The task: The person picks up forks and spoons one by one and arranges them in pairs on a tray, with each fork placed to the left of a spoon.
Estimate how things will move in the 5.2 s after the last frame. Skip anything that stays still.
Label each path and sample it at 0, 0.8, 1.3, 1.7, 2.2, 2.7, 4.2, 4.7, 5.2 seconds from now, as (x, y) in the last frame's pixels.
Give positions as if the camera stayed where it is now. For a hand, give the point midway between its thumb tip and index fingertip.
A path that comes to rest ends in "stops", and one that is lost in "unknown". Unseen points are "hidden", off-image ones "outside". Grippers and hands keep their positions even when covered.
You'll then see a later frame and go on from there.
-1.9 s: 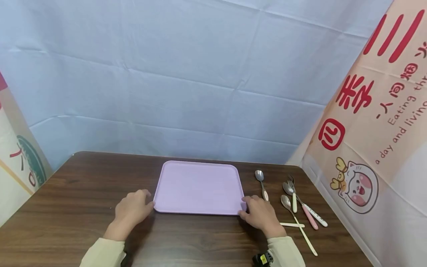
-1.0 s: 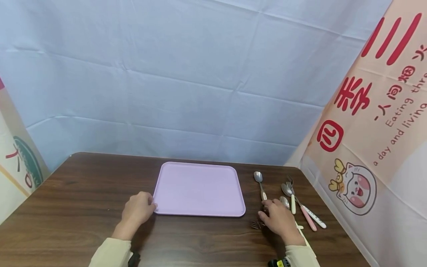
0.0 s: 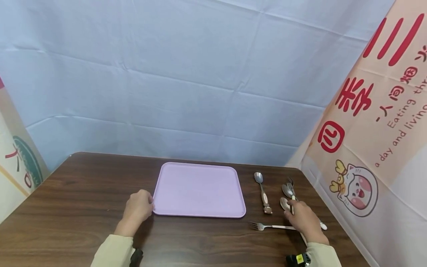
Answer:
right hand: (291, 208) (300, 216) unknown

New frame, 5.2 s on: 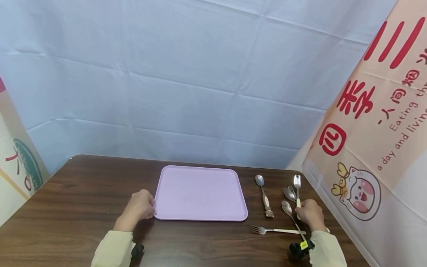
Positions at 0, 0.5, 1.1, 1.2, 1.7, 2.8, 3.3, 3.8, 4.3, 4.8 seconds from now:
fork with thick cream handle: (298, 197) (282, 192) (268, 191) (267, 191) (258, 193) (238, 191) (223, 191) (212, 192) (203, 192) (195, 191)
right hand: (303, 212) (288, 204) (275, 203) (273, 203) (265, 205) (246, 203) (231, 202) (220, 203) (210, 204) (202, 203)

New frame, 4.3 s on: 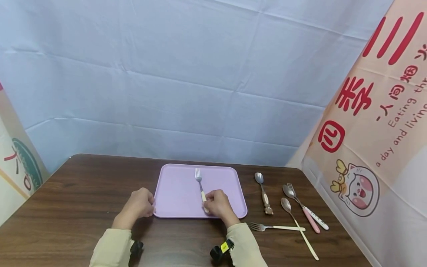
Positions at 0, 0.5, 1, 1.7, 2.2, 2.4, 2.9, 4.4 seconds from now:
fork with thick cream handle: (202, 190) (194, 190) (187, 190) (176, 190) (170, 190) (169, 191) stops
right hand: (210, 201) (201, 201) (194, 202) (182, 202) (174, 204) (172, 204) stops

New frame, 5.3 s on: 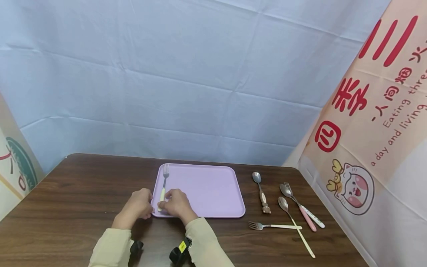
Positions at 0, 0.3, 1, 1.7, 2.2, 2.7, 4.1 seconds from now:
right hand: (167, 201) (168, 204) (170, 207) (181, 203) (201, 200) (218, 197) (252, 196)

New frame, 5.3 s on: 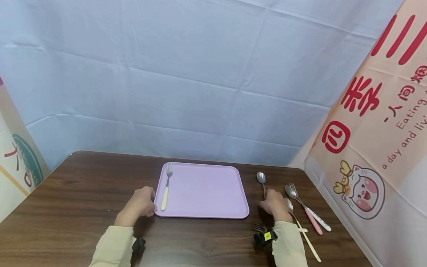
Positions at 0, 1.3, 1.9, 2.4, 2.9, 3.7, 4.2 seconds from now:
spoon with bear-shaped handle: (265, 192) (266, 193) (266, 193) (266, 193) (265, 193) (264, 189) (256, 190)

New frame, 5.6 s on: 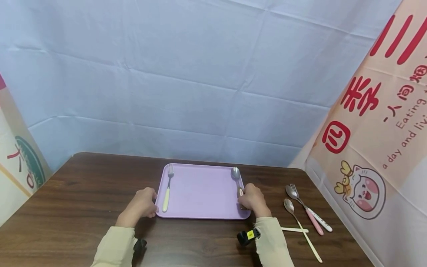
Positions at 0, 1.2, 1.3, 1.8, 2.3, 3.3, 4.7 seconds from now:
spoon with bear-shaped handle: (240, 189) (223, 188) (221, 188) (214, 189) (206, 189) (194, 189) (181, 188)
right hand: (247, 199) (228, 199) (227, 199) (220, 200) (212, 201) (200, 200) (187, 198)

